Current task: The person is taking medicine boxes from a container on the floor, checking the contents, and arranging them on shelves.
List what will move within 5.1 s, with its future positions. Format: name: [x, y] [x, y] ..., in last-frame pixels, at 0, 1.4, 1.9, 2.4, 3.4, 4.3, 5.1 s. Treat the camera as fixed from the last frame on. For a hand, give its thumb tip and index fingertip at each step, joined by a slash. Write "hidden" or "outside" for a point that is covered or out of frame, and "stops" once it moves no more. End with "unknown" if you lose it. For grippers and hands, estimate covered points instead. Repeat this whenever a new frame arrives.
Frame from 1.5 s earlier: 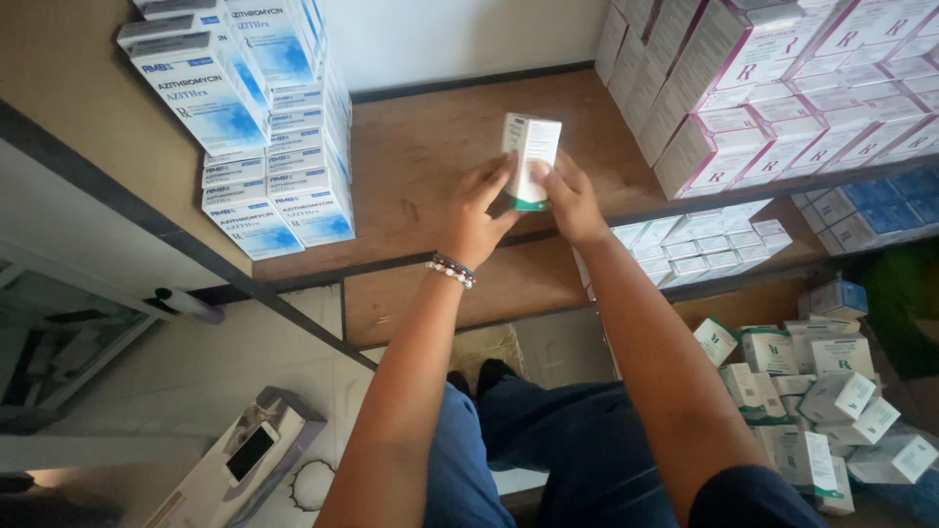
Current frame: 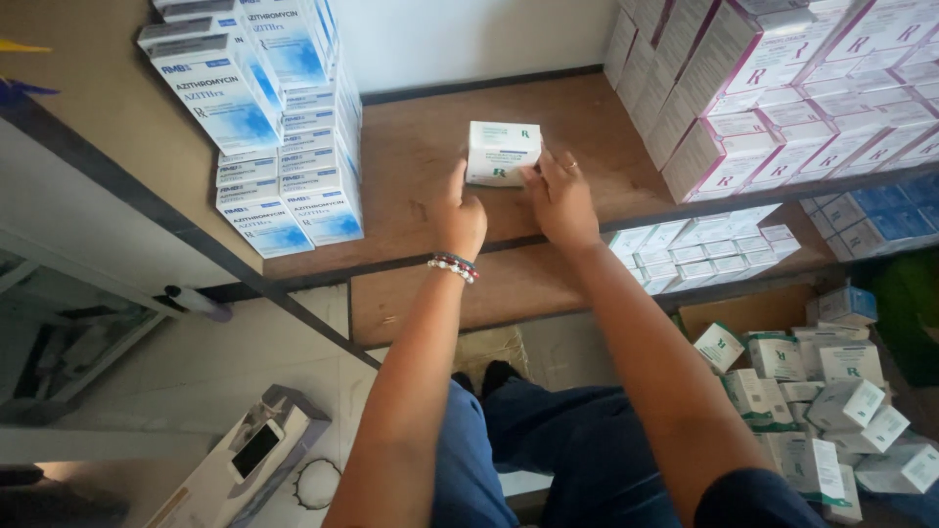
white and green medicine box: [503, 154] [388, 126] [371, 126] [375, 121] [365, 118] [353, 117] [352, 118]
left hand: [463, 194]/[462, 160] [387, 164]/[380, 137] [384, 167]/[357, 134] [392, 172]/[354, 136] [393, 172]/[350, 137] [397, 167]/[347, 137] [410, 150]/[404, 153]
right hand: [527, 172]/[536, 146] [429, 144]/[434, 136] [424, 160]/[420, 130] [424, 167]/[431, 116] [417, 171]/[416, 123] [416, 175]/[409, 121] [418, 161]/[419, 147]

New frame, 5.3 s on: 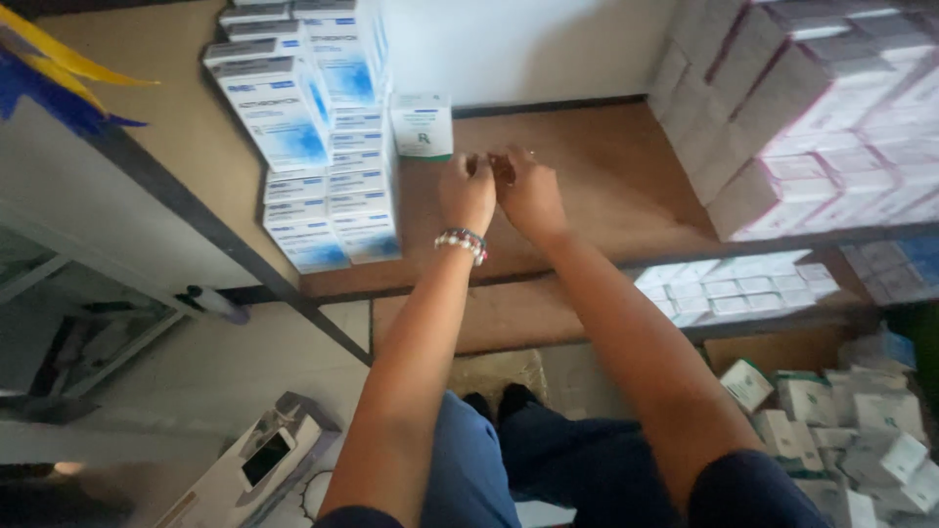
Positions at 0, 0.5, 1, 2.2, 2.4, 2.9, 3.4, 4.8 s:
white and green medicine box: hidden [719, 437] [719, 437] [719, 437] [719, 437] [723, 450] [715, 456] [857, 432]
left hand: [483, 155]/[476, 163] [559, 244]/[563, 255] [643, 330]/[648, 336] [750, 437]/[747, 439] [736, 443]/[732, 443] [712, 454]/[705, 439] [705, 455]/[697, 442] [819, 439]/[813, 408]
right hand: [496, 168]/[497, 154] [575, 260]/[582, 251] [660, 338]/[660, 332] [774, 450]/[767, 443] [761, 450]/[755, 445] [729, 460]/[740, 465] [721, 468]/[728, 479] [901, 462]/[900, 453]

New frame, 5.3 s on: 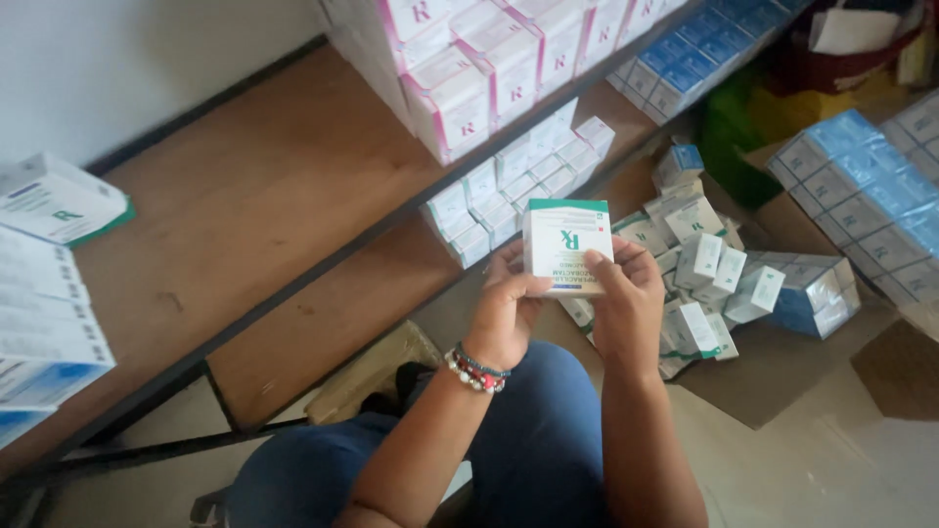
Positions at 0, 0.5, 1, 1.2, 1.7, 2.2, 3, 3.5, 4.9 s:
white and green medicine box: [568, 246] [422, 274] [246, 338] [241, 351] [168, 327] [201, 233] [230, 231] [208, 239] [215, 249]
left hand: [541, 281]/[533, 241] [416, 328]/[400, 276] [296, 385]/[229, 350] [226, 386]/[215, 350] [198, 356]/[179, 318] [241, 265]/[188, 256] [238, 264]/[192, 251] [157, 257]/[130, 237] [174, 240]/[185, 237]
right hand: [598, 255]/[604, 241] [460, 264]/[458, 245] [287, 307]/[298, 282] [266, 313]/[268, 277] [271, 307]/[264, 256] [241, 235]/[244, 166] [273, 246]/[252, 199] [265, 202]/[254, 168] [234, 216]/[213, 194]

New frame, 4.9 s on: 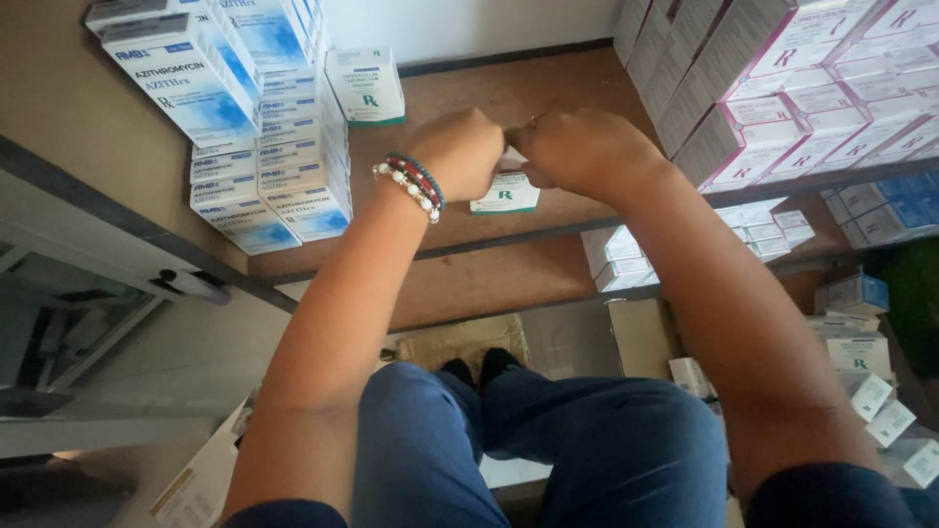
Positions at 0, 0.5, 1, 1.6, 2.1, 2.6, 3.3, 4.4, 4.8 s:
white and green medicine box: [505, 186] [513, 181] [517, 183] [509, 190] [515, 189] [527, 189] [521, 183] [505, 177] [506, 170]
left hand: [476, 165]/[480, 166] [487, 158]/[497, 159] [490, 155]/[509, 148] [500, 175]/[494, 159] [494, 165]/[500, 156] [512, 166]/[515, 153] [499, 151]/[501, 138] [485, 145]/[477, 133] [483, 149]/[460, 136]
right hand: [536, 168]/[526, 144] [532, 160]/[517, 140] [532, 182]/[524, 144] [536, 185]/[513, 153] [535, 178]/[522, 150] [538, 157]/[541, 147] [537, 143]/[539, 132] [531, 135]/[528, 147] [540, 129]/[539, 149]

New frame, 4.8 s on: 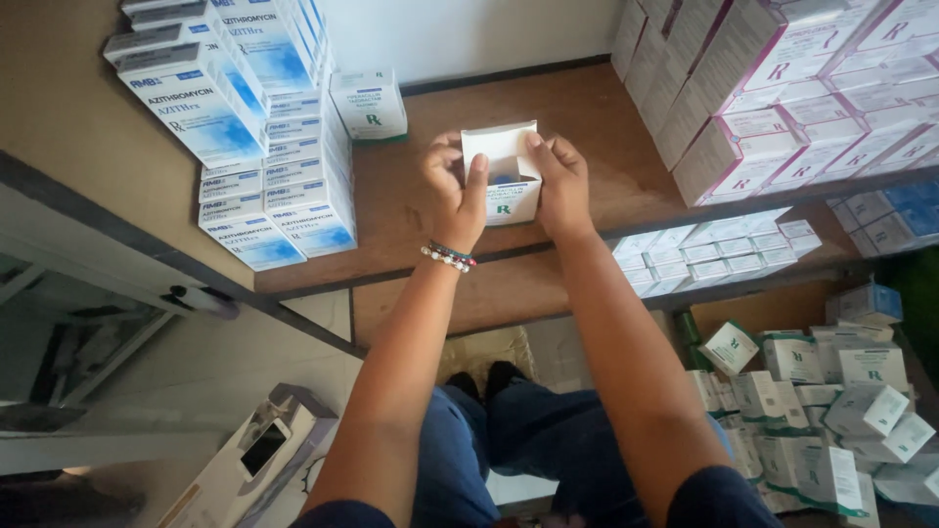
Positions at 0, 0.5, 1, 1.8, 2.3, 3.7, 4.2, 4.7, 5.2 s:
left hand: [481, 161]/[458, 149] [504, 167]/[488, 136] [492, 161]/[477, 126] [515, 169]/[505, 156] [515, 171]/[493, 164] [531, 189]/[477, 138] [533, 192]/[479, 147] stops
right hand: [536, 140]/[536, 160] [531, 149]/[516, 134] [511, 152]/[525, 114] [538, 148]/[535, 146] [520, 159]/[528, 154] [559, 148]/[558, 147] [539, 146]/[537, 131] [497, 167]/[495, 171] [491, 176]/[493, 177]

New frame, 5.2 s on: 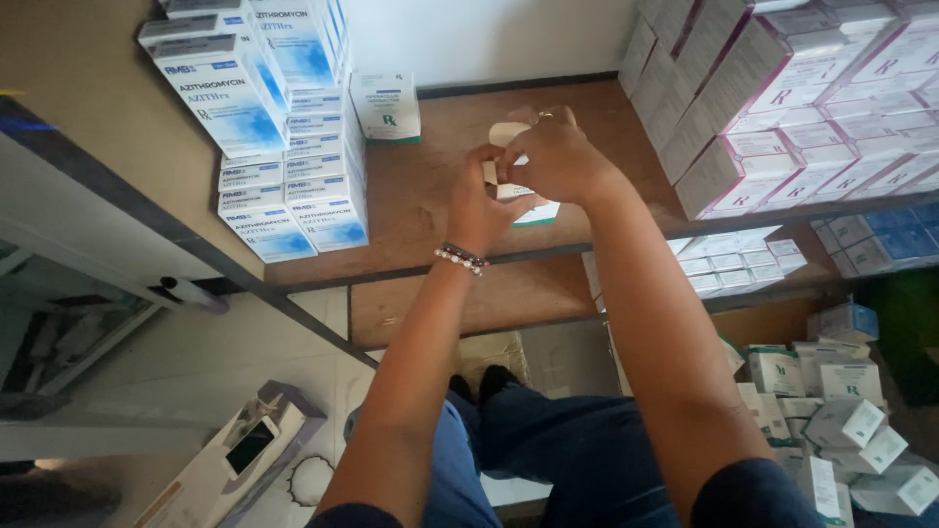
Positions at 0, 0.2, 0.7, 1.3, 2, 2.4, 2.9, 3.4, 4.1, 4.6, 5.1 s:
left hand: [544, 199]/[500, 152] [536, 189]/[496, 146] [507, 170]/[500, 156] [515, 173]/[505, 162] [515, 174]/[507, 164] [512, 178]/[506, 165] [515, 176]/[508, 169] [517, 169]/[500, 169] [535, 165]/[535, 163] [537, 162]/[518, 140] [551, 162]/[527, 154]
right hand: [505, 180]/[506, 181] [510, 162]/[511, 163] [525, 129]/[527, 123] [524, 139]/[521, 122] [513, 161]/[521, 148] [515, 168]/[521, 157] [519, 166]/[525, 164] [524, 170]/[527, 163] [548, 172]/[553, 173] [543, 186]/[551, 175] [549, 181]/[551, 172]

